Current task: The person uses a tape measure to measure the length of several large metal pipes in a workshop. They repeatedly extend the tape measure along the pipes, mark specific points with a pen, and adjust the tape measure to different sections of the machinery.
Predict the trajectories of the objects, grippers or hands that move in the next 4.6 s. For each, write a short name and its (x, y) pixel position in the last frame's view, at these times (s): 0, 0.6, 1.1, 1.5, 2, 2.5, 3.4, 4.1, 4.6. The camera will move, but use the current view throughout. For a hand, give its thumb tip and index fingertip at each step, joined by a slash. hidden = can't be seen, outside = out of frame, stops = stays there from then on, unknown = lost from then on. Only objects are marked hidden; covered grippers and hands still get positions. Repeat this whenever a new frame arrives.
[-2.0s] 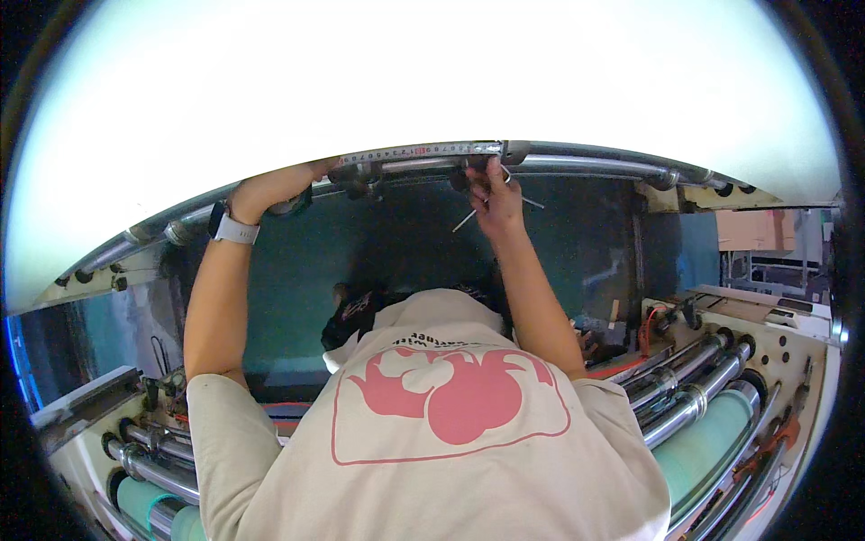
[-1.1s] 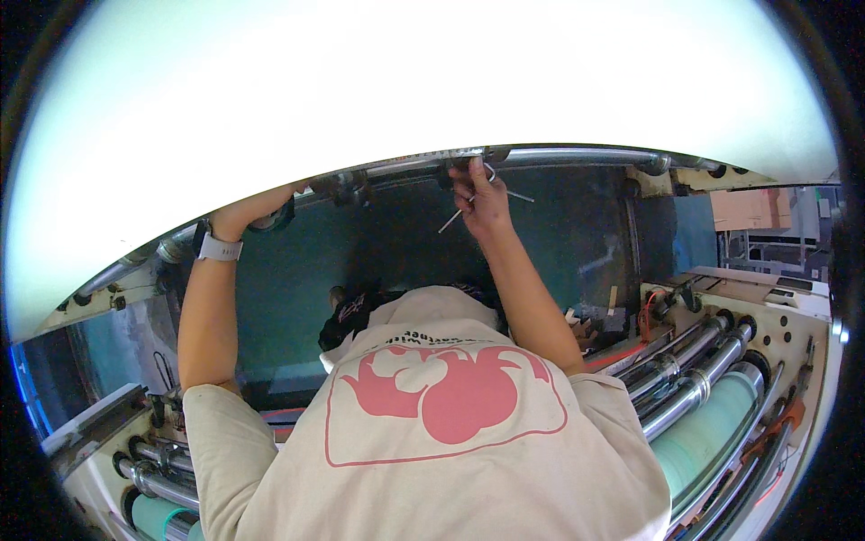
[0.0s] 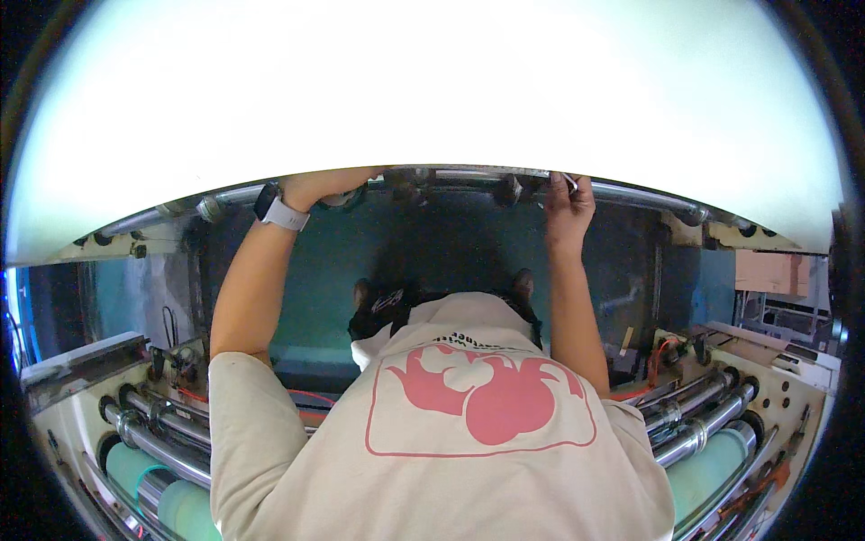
thin metal hex key: (569, 181) (569, 181) (568, 181) (507, 238) (501, 229) (502, 230) (570, 182) stops
left hand: (390, 159)/(391, 139) (400, 157)/(397, 143) (396, 153)/(394, 145) (384, 158)/(378, 156) (379, 161)/(374, 150) (382, 158)/(374, 156) (400, 162)/(400, 143) (400, 159)/(396, 142) (400, 156)/(393, 148)
right hand: (553, 175)/(554, 172) (558, 172)/(558, 171) (552, 174)/(557, 174) (533, 181)/(528, 190) (530, 180)/(523, 183) (530, 179)/(526, 184) (555, 171)/(557, 170) stops

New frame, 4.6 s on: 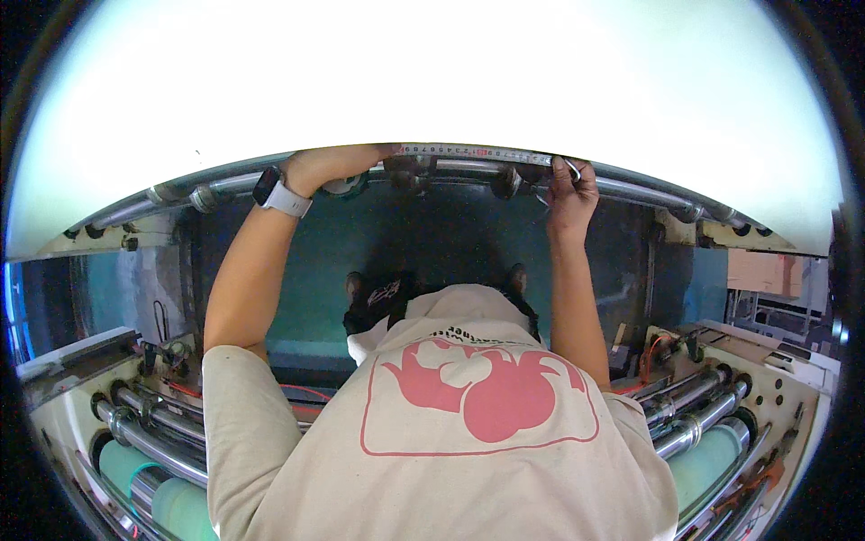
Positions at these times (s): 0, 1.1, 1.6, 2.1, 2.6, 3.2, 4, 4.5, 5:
thin metal hex key: (572, 170) (573, 171) (573, 171) (568, 172) (508, 230) (501, 225) (525, 242) (561, 174) (569, 176)
left hand: (401, 143)/(394, 135) (419, 139)/(421, 108) (420, 143)/(421, 120) (410, 133)/(411, 107) (401, 137)/(400, 111) (404, 137)/(399, 108) (401, 134)/(398, 113) (403, 142)/(396, 111) (411, 138)/(405, 110)
right hand: (556, 161)/(558, 161) (558, 159)/(561, 163) (559, 159)/(563, 166) (552, 164)/(559, 167) (535, 173)/(532, 175) (536, 174)/(530, 175) (537, 186)/(545, 192) (549, 163)/(550, 160) (555, 162)/(557, 162)

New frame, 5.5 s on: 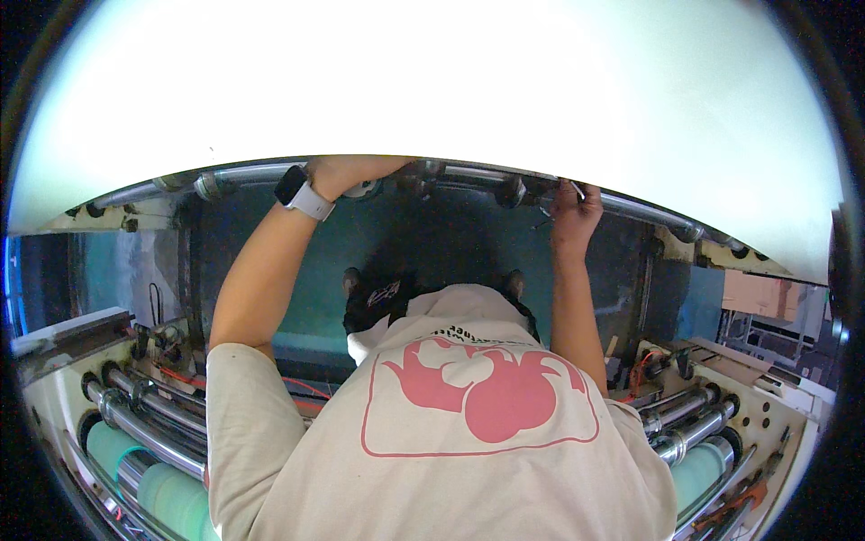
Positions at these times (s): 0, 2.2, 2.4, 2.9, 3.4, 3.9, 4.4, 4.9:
thin metal hex key: (577, 191) (574, 197) (575, 196) (574, 205) (508, 232) (503, 233) (556, 204) (567, 200)
left hand: (428, 138)/(426, 107) (418, 141)/(417, 112) (426, 141)/(423, 109) (424, 139)/(423, 111) (394, 152)/(395, 116) (391, 152)/(389, 116) (399, 147)/(393, 119) (412, 146)/(411, 116)
right hand: (563, 178)/(565, 174) (560, 185)/(564, 184) (564, 183)/(567, 180) (562, 190)/(567, 196) (544, 186)/(533, 186) (545, 186)/(533, 186) (554, 183)/(560, 183) (555, 191)/(559, 184)

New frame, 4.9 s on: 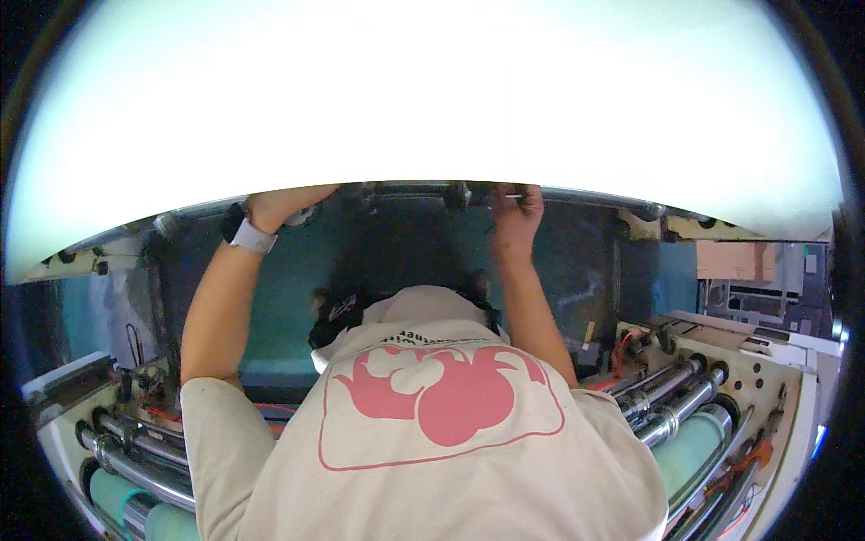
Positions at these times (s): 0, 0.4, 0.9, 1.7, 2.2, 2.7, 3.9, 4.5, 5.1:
thin metal hex key: (514, 197) (517, 198) (519, 198) (466, 242) (465, 242) (465, 241) (521, 196) stops
left hand: (348, 164)/(345, 134) (357, 158)/(353, 126) (360, 156)/(359, 126) (344, 166)/(340, 131) (346, 165)/(340, 130) (358, 163)/(354, 132) (362, 160)/(361, 126) (356, 151)/(357, 132) (358, 148)/(360, 125)
right hand: (501, 189)/(504, 182) (506, 183)/(510, 183) (507, 181)/(510, 181) (492, 185)/(480, 193) (491, 185)/(483, 189) (492, 184)/(478, 192) (508, 180)/(511, 181) stops

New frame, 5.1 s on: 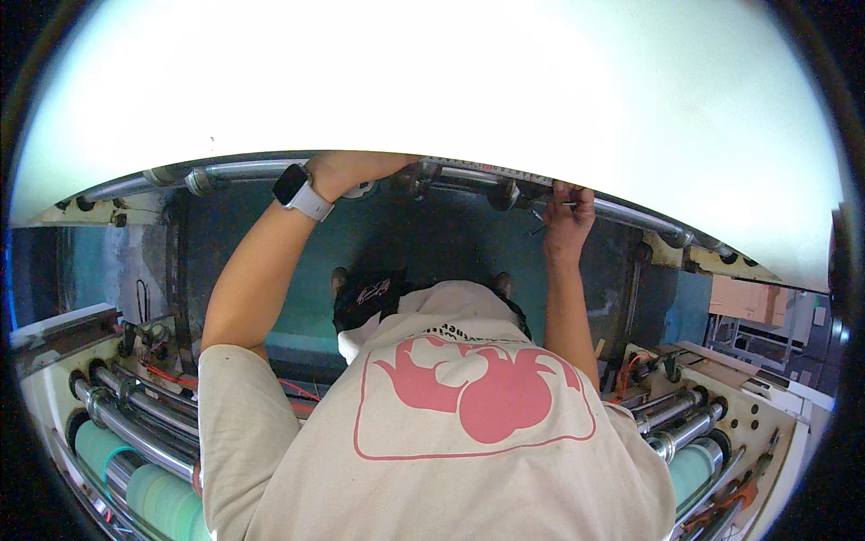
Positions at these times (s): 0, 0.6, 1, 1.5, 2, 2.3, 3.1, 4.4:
thin metal hex key: (568, 203) (567, 205) (566, 194) (567, 196) (567, 197) (508, 247) (498, 232) (563, 202)
left hand: (421, 131)/(426, 109) (423, 146)/(421, 127) (422, 146)/(395, 150) (422, 150)/(397, 154) (420, 149)/(397, 152) (416, 149)/(388, 157) (415, 150)/(387, 156) (422, 152)/(394, 157)
right hand: (559, 182)/(563, 190) (561, 183)/(563, 191) (559, 174)/(563, 180) (560, 178)/(562, 183) (556, 178)/(561, 186) (538, 192)/(533, 194) (540, 185)/(526, 188) (555, 179)/(557, 186)

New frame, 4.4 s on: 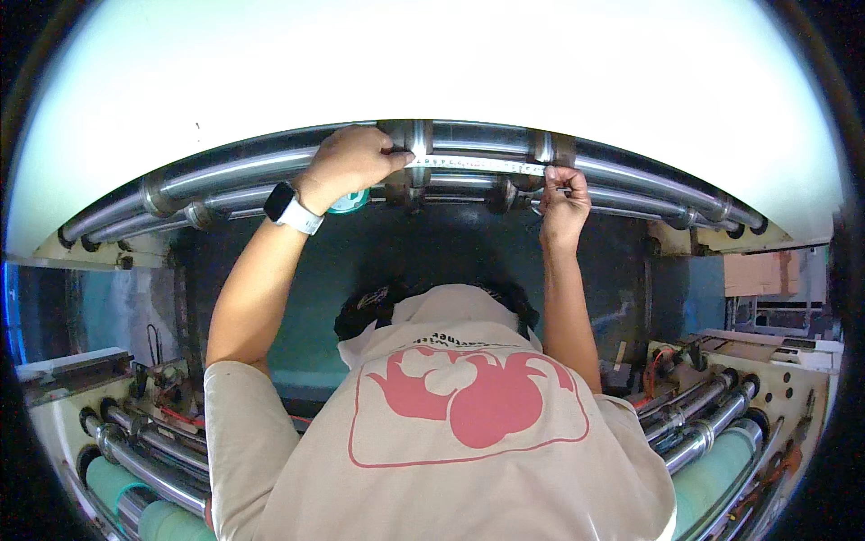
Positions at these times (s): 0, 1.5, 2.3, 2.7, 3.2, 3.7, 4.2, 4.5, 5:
thin metal hex key: (560, 191) (510, 242) (502, 233) (558, 209) (557, 195) stops
right hand: (548, 170)/(552, 176) (538, 181)/(526, 187) (541, 179)/(523, 183) (541, 181)/(544, 191) (547, 173)/(551, 183) stops

